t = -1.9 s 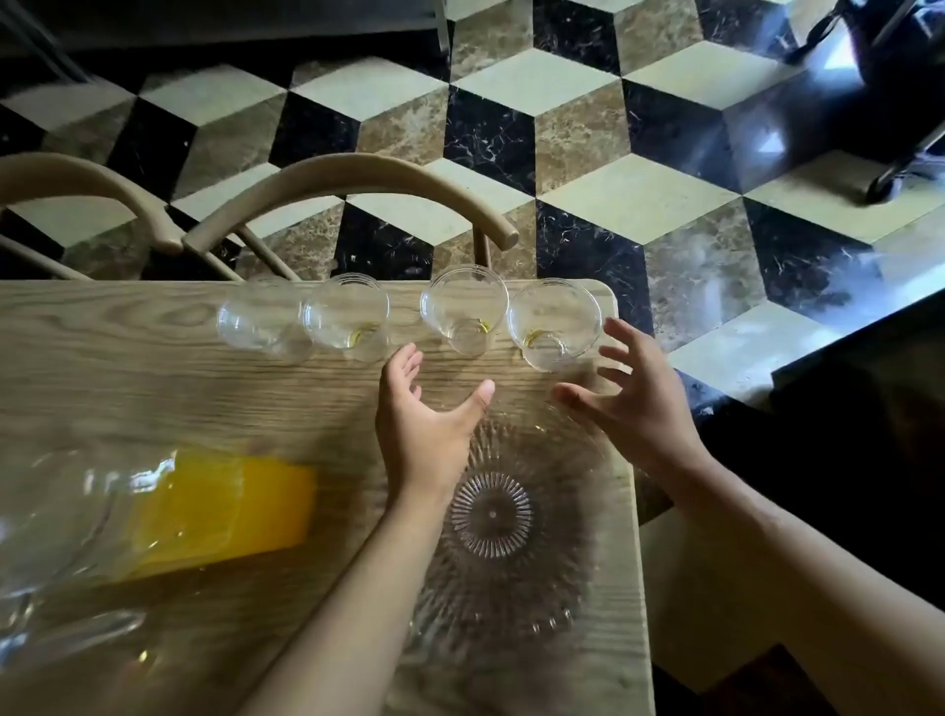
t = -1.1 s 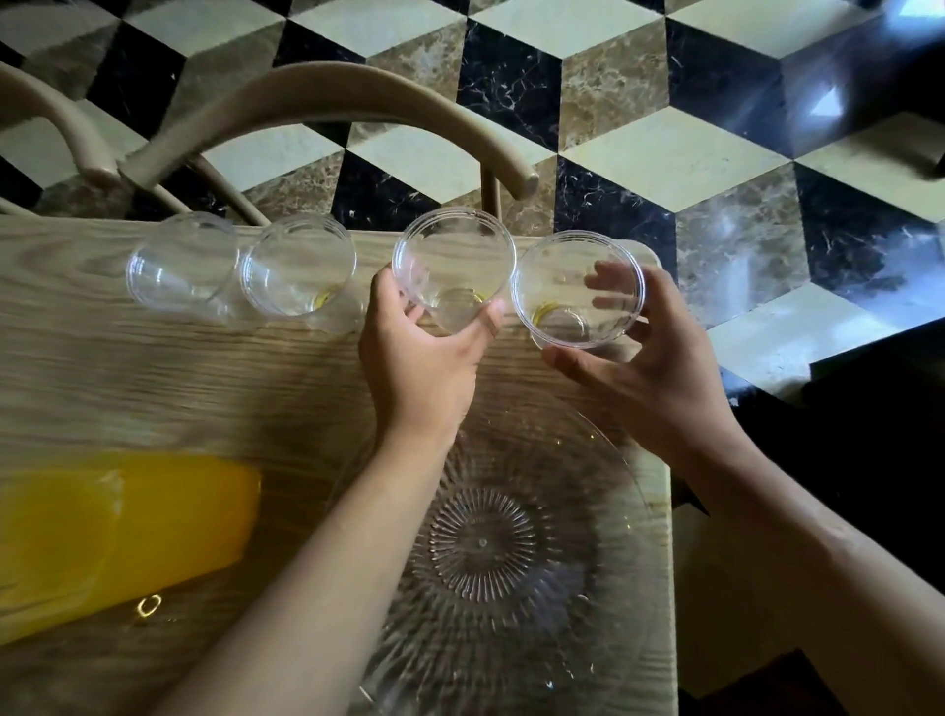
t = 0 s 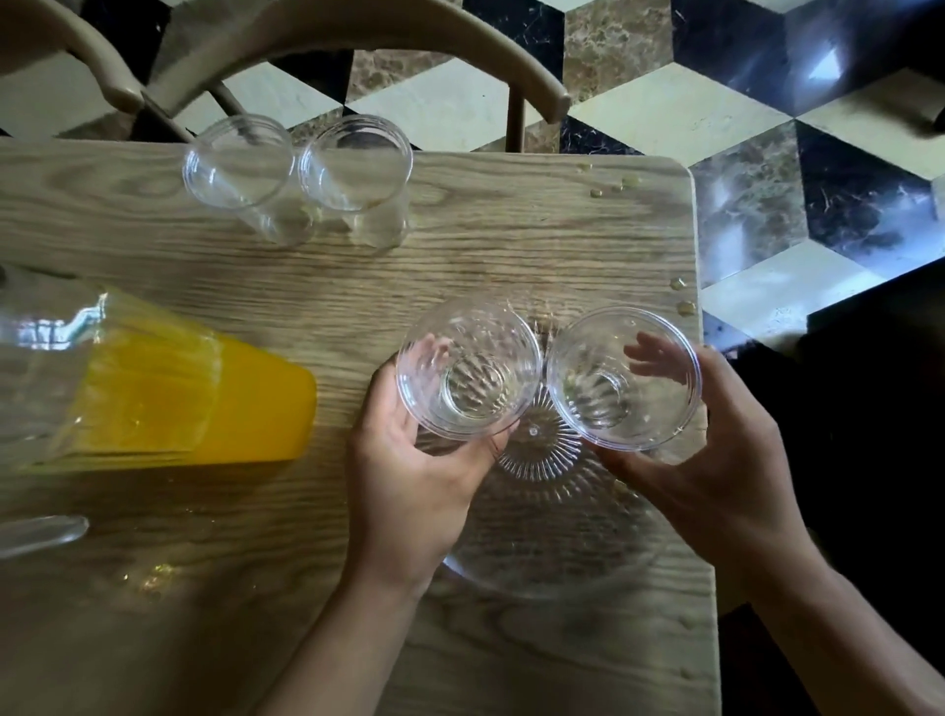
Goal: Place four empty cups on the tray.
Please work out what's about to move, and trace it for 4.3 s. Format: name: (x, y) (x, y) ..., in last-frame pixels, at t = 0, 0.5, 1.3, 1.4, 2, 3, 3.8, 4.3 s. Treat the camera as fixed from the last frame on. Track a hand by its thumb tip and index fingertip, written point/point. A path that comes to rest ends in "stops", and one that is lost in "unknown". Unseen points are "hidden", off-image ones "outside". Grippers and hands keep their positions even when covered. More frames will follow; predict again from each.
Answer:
left hand: (521, 428)/(442, 340) (525, 424)/(447, 340) (544, 430)/(417, 319) (539, 441)/(409, 318) (528, 607)/(321, 299) unknown
right hand: (591, 451)/(641, 349) (591, 444)/(644, 334) (595, 471)/(665, 314) (599, 472)/(679, 308) (670, 552)/(816, 178) (266, 273)/outside (437, 268)/(433, 170) (348, 224)/(390, 157)

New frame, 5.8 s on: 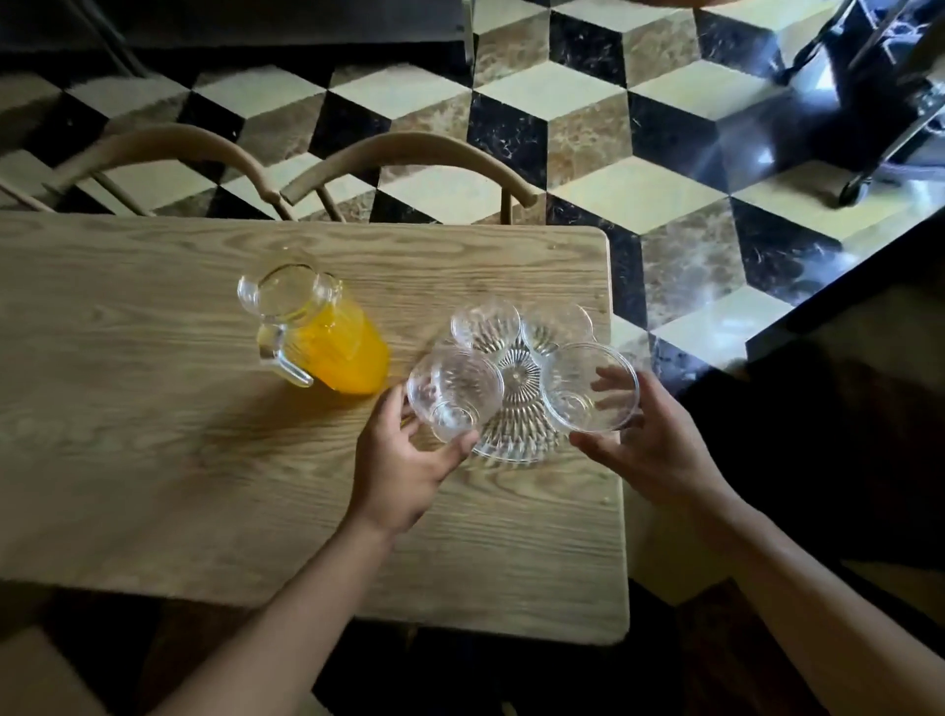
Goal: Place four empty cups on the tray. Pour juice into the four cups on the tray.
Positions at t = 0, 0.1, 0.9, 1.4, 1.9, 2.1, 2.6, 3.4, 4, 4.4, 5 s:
clear plastic cup: (455, 393) (455, 401) (476, 397) (479, 401) (476, 393) stops
clear plastic cup: (586, 390) (577, 403) (552, 399) stops
glass pitcher of orange juice: (319, 328) (319, 328) (319, 328) (319, 328) (319, 328) (319, 328) (319, 328) (319, 328) (311, 322) (300, 328) (262, 414)
left hand: (482, 434)/(441, 376) (483, 440)/(445, 389) (493, 433)/(458, 377) (496, 440)/(455, 374) (468, 474)/(417, 415) (444, 491)/(396, 441) (305, 513)/(269, 476) (323, 386)/(317, 311) (322, 384)/(340, 313) (317, 393)/(326, 320) (327, 480)/(302, 405)
right hand: (569, 442)/(593, 376) (561, 451)/(584, 392) (544, 443)/(570, 389) (546, 443)/(572, 387) (562, 482)/(594, 432) (528, 501)/(547, 451) (370, 480)/(386, 434) (285, 355)/(287, 364) (301, 350)/(280, 373) (296, 354)/(274, 383) (296, 410)/(268, 467)

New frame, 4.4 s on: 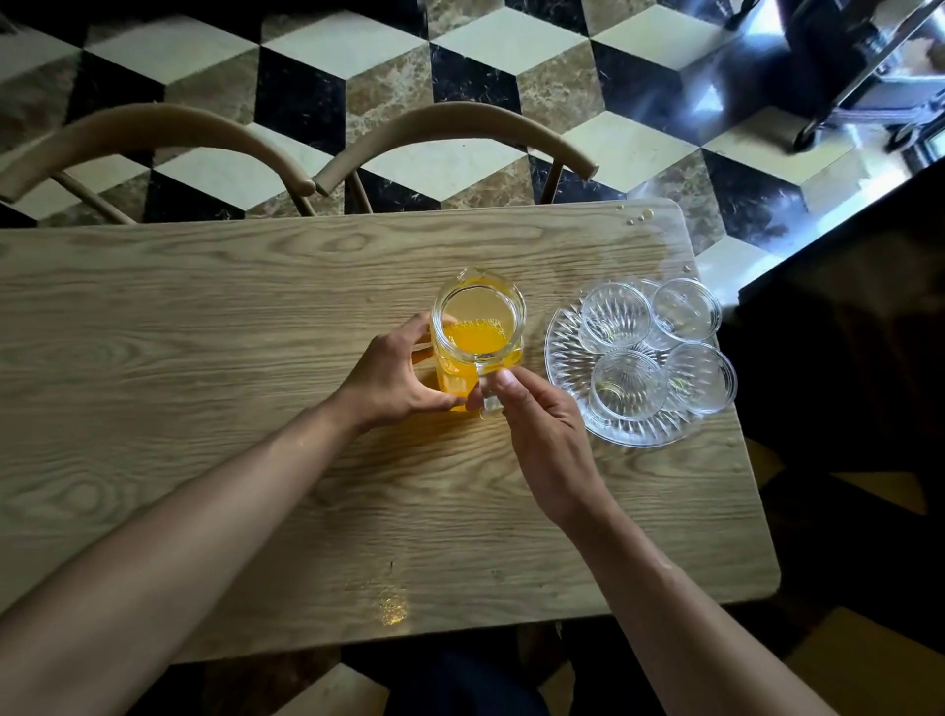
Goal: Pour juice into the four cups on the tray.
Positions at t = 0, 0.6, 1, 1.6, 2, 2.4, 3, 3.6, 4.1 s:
glass pitcher of orange juice: (477, 343) (552, 441) (758, 575) (862, 476) (858, 425) (852, 407) (834, 399) (839, 393) (831, 390)
left hand: (459, 405)/(450, 325) (549, 496)/(499, 424) (705, 591)/(647, 525) (866, 533)/(752, 445) (863, 487)/(776, 429) (878, 449)/(785, 416) (857, 424)/(784, 425) (855, 422)/(816, 426) (854, 407)/(818, 419)
right hand: (501, 373)/(475, 406) (670, 446)/(603, 505) outside/(887, 643) outside outside (897, 375)/outside (839, 346)/(869, 388) (822, 338)/(846, 377) (798, 332)/(822, 367)

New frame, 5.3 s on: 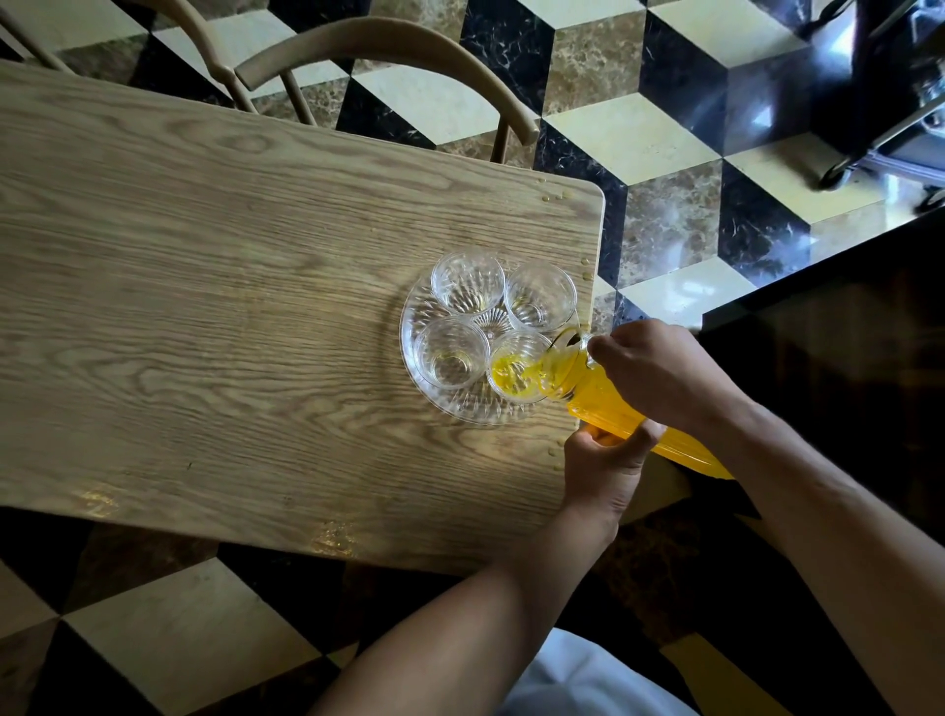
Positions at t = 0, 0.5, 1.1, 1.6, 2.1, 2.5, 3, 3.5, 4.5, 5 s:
glass pitcher of orange juice: (628, 404) (626, 402) (631, 404) (629, 411) (627, 418) (621, 425) (613, 413) (638, 377) (645, 325) (644, 321)
right hand: (597, 338)/(621, 374) (595, 336)/(617, 373) (604, 337)/(624, 374) (601, 338)/(626, 376) (600, 341)/(618, 378) (596, 340)/(612, 377) (598, 338)/(614, 376) (633, 296)/(646, 339) (621, 254)/(648, 280) (617, 252)/(639, 274)

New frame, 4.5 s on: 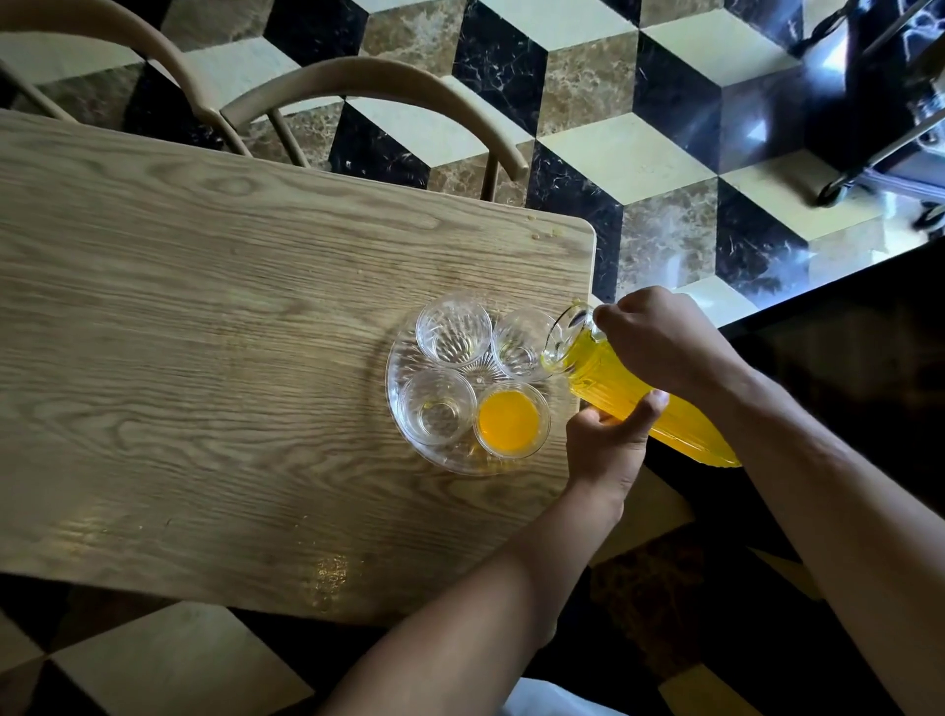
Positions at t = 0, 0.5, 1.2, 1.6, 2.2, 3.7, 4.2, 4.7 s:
glass pitcher of orange juice: (635, 387) (633, 381) (643, 382) (647, 382) (646, 384) (596, 364) (580, 358) (565, 353)
left hand: (681, 393)/(613, 432) (676, 382)/(635, 425) (679, 389)/(640, 435) (683, 390)/(655, 442) (682, 387)/(646, 436) (642, 362)/(579, 407) (616, 346)/(568, 402) (599, 334)/(570, 401)
right hand: (609, 310)/(636, 340) (605, 308)/(627, 333) (605, 305)/(627, 332) (605, 304)/(629, 331) (604, 301)/(626, 329) (558, 281)/(583, 312) (526, 274)/(553, 301) (506, 271)/(531, 297)

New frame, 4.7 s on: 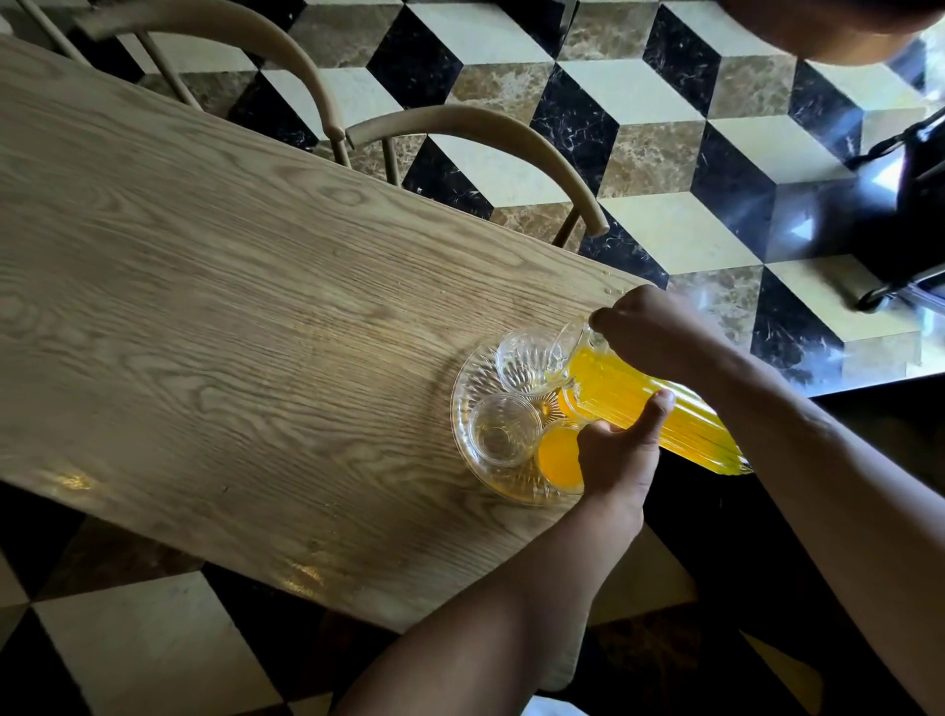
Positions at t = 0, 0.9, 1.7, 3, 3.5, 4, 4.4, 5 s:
glass pitcher of orange juice: (644, 399) (633, 391) (638, 389) (645, 386) (639, 420) (625, 465) (614, 475) (608, 473)
left hand: (682, 387)/(635, 445) (691, 387)/(640, 430) (686, 388)/(654, 428) (683, 381)/(631, 430) (680, 417)/(616, 457) (668, 466)/(614, 511) (655, 481)/(616, 512) (653, 479)/(628, 502)
right hand: (602, 315)/(621, 342) (590, 311)/(606, 336) (598, 308)/(613, 333) (605, 297)/(625, 330) (606, 330)/(625, 360) (583, 379)/(606, 412) (572, 395)/(598, 424) (565, 389)/(587, 420)

